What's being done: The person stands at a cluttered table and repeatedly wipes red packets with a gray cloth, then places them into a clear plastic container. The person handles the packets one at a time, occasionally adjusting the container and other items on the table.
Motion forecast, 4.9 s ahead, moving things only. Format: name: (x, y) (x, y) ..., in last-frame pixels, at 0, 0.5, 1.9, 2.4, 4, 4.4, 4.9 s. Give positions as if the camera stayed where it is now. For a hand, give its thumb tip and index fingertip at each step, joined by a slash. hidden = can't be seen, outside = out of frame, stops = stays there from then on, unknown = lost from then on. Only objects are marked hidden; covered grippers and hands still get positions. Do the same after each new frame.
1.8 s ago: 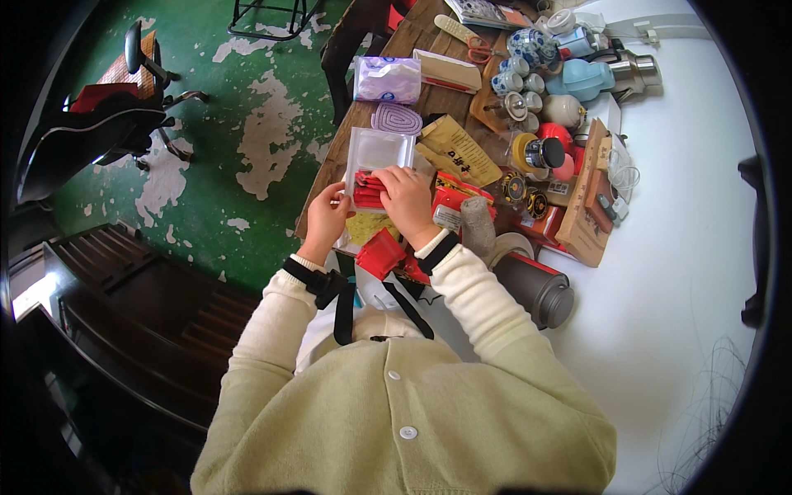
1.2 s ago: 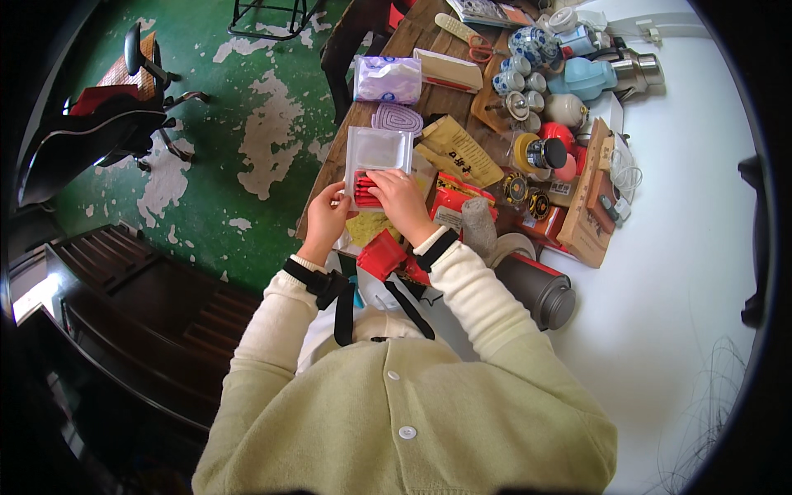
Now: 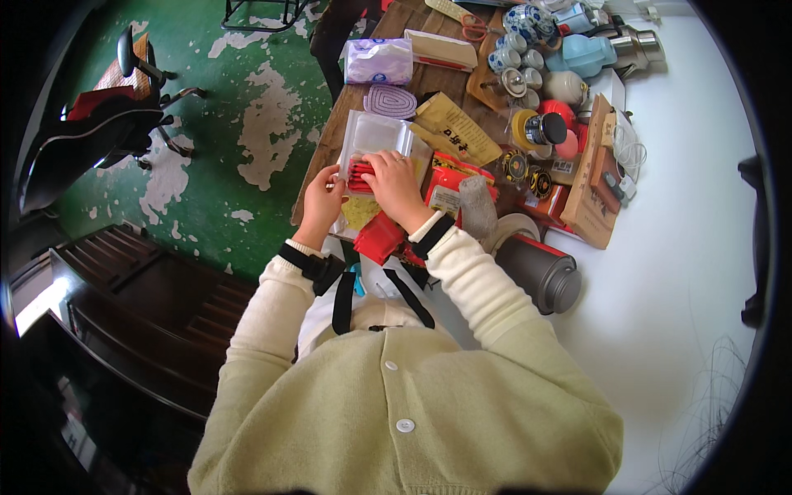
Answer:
clear plastic container: (374, 152) (384, 177) stops
gray cloth: (476, 204) (476, 204) (467, 186) (468, 169) (472, 155) (468, 160) (464, 158)
stack of red packets: (379, 238) (379, 238) (395, 196) (426, 168) (406, 155) (401, 156) (398, 145)
left hand: (344, 180)/(341, 166) (351, 201)/(345, 188) (396, 207)/(391, 190) (436, 182)/(437, 161) (403, 176)/(416, 152) (394, 168)/(398, 142) (398, 172)/(392, 130)
right hand: (364, 177)/(367, 160) (390, 174)/(391, 160) (457, 200)/(484, 173) (454, 189)/(494, 142) (472, 155)/(502, 118) (469, 159)/(495, 118) (422, 186)/(481, 119)

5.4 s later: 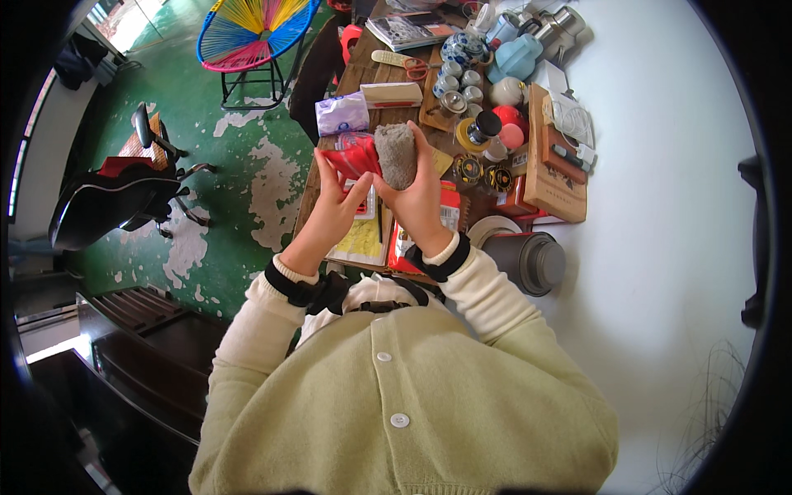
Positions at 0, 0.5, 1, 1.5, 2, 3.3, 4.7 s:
gray cloth: (396, 155) (375, 171) (384, 166) (381, 176) (364, 174) (385, 155) (428, 205)
stack of red packets: (353, 160) (345, 173) (347, 180) (332, 177) (338, 184) (346, 185) (350, 194)
left hand: (366, 176)/(322, 146) (367, 185)/(363, 161) (348, 176)/(353, 161) (325, 172)/(331, 156) (338, 175)/(348, 165) (330, 176)/(344, 166) (337, 184)/(347, 179)
right hand: (372, 177)/(411, 123) (365, 202)/(380, 137) (379, 178)/(398, 127) (380, 193)/(384, 146) (357, 194)/(369, 147) (376, 169)/(388, 130) (418, 214)/(434, 179)

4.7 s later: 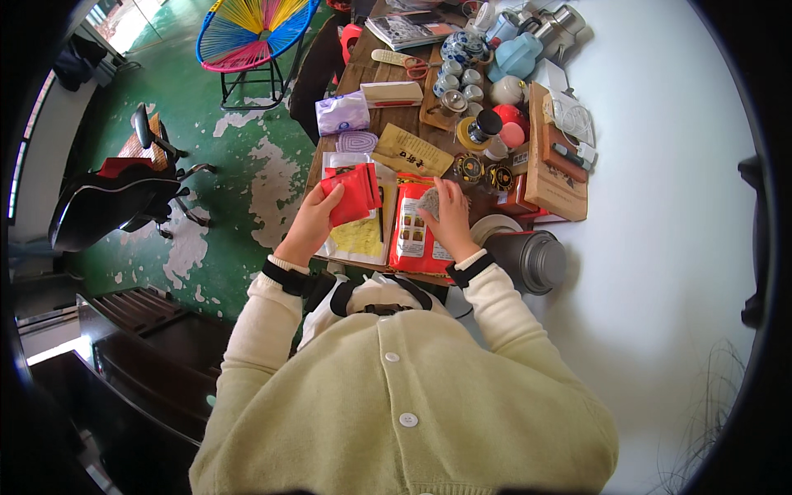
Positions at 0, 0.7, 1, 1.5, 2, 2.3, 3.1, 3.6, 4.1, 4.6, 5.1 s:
stack of red packets: (351, 193) (355, 204) (361, 208) (357, 217) (357, 215) (361, 221) (364, 208) (373, 180) (364, 181) (355, 183) (352, 191)
left hand: (338, 183)/(348, 178) (362, 197)/(365, 188) (348, 198)/(367, 198) (344, 211)/(371, 205) (377, 221)/(377, 208) (366, 221)/(375, 212) (375, 207)/(368, 200) (342, 210)/(331, 192) (352, 227)/(345, 192) (347, 224)/(346, 196) (349, 223)/(340, 194)
right hand: (419, 213)/(435, 178) (351, 231)/(347, 167) (352, 241)/(350, 169) (348, 253)/(349, 181) (351, 249)/(347, 178) (355, 254)/(348, 184) (363, 224)/(370, 194) (376, 189)/(379, 168) (367, 189)/(372, 168) (359, 192)/(361, 173) (362, 199)/(358, 181)

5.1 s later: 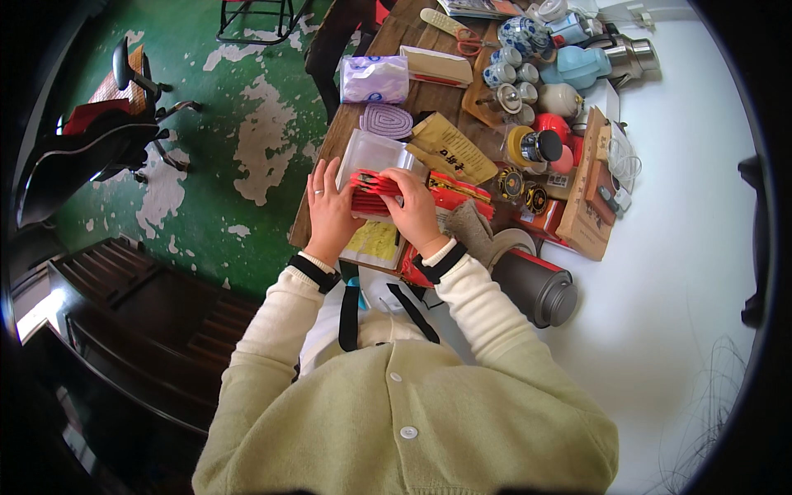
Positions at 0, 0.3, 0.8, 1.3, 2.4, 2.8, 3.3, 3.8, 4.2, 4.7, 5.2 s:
left hand: (360, 214)/(355, 180) (363, 219)/(351, 179) (359, 196)/(357, 180) (356, 186)/(359, 180) (365, 185)/(352, 177) (361, 184)/(349, 178) (364, 186)/(345, 174) (364, 191)/(356, 174) (364, 195)/(358, 171) (364, 192)/(363, 182) (363, 185)/(356, 175)
right hand: (384, 195)/(385, 174) (388, 193)/(385, 173) (385, 190)/(382, 170) (383, 195)/(382, 170) (378, 191)/(387, 178) (379, 185)/(381, 177) (379, 184)/(379, 179) (379, 188)/(375, 180) (369, 192)/(367, 183) (384, 195)/(385, 189) (383, 188)/(385, 184)

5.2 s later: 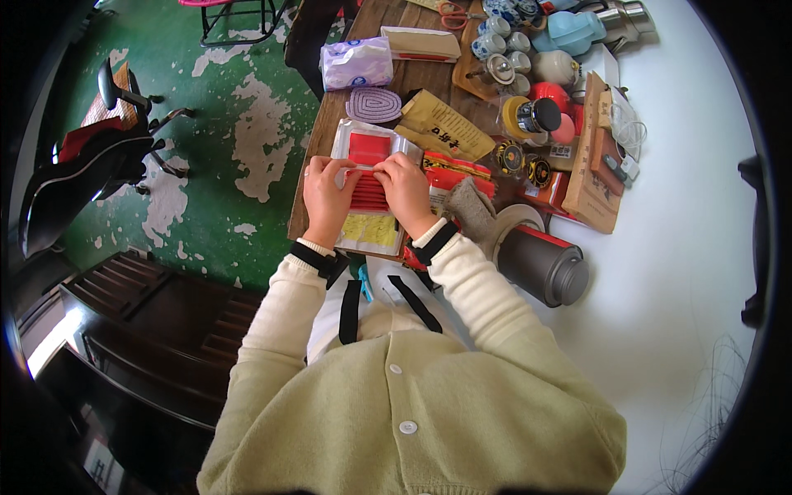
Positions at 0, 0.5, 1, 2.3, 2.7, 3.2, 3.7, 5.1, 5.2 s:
clear plastic container: (366, 168) (362, 173) (348, 184) (347, 193) stops
stack of red packets: (366, 181) (363, 184) (352, 192) (353, 212) stops
stack of red packets: (368, 198) (365, 205) (360, 214) (362, 225) (360, 219) stops
single red packet: (369, 148) (358, 155) (339, 165) (329, 183) (326, 177) (397, 189) (406, 182) (392, 187) (390, 188)
left hand: (356, 173)/(348, 163) (341, 191)/(330, 188) (335, 201)/(328, 205) (339, 216)/(338, 207) (338, 212)/(331, 216) (354, 230)/(350, 192) (372, 227)/(381, 196) (353, 243)/(333, 192) (350, 244)/(329, 193)
right hand: (377, 174)/(379, 169) (381, 187)/(392, 161) (370, 190)/(373, 179) (330, 191)/(330, 163) (336, 179)/(332, 160) (399, 188)/(405, 167) (401, 187)/(400, 177) (395, 185)/(397, 165) (391, 188)/(394, 165)

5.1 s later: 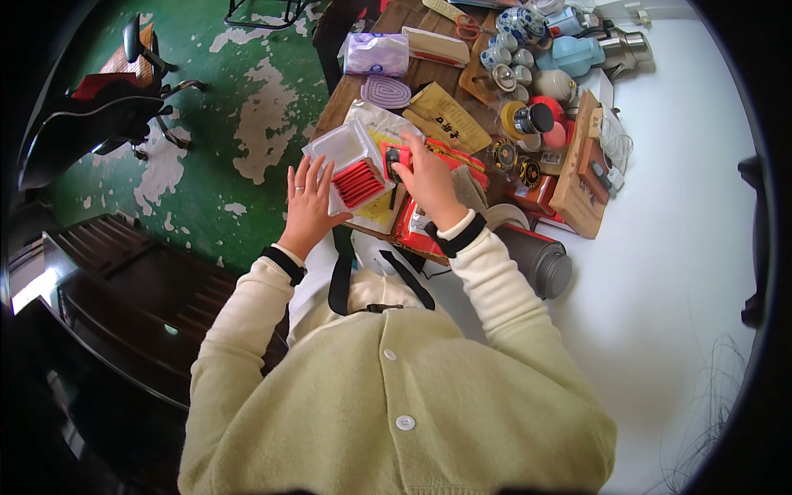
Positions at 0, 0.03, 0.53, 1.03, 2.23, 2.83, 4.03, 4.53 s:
single red packet: (396, 161) (394, 162) (379, 166) stops
left hand: (348, 217)/(338, 163) (345, 217)/(333, 164) (348, 215)/(339, 169) (348, 215)/(339, 169) (348, 213)/(340, 168) (349, 215)/(339, 169) (348, 214)/(340, 169) (343, 193)/(308, 150)
right hand: (397, 164)/(401, 145) (393, 166)/(399, 145) (378, 169)/(376, 152) (380, 169)/(378, 156) (381, 164)/(387, 163) (380, 168)/(387, 165) stops

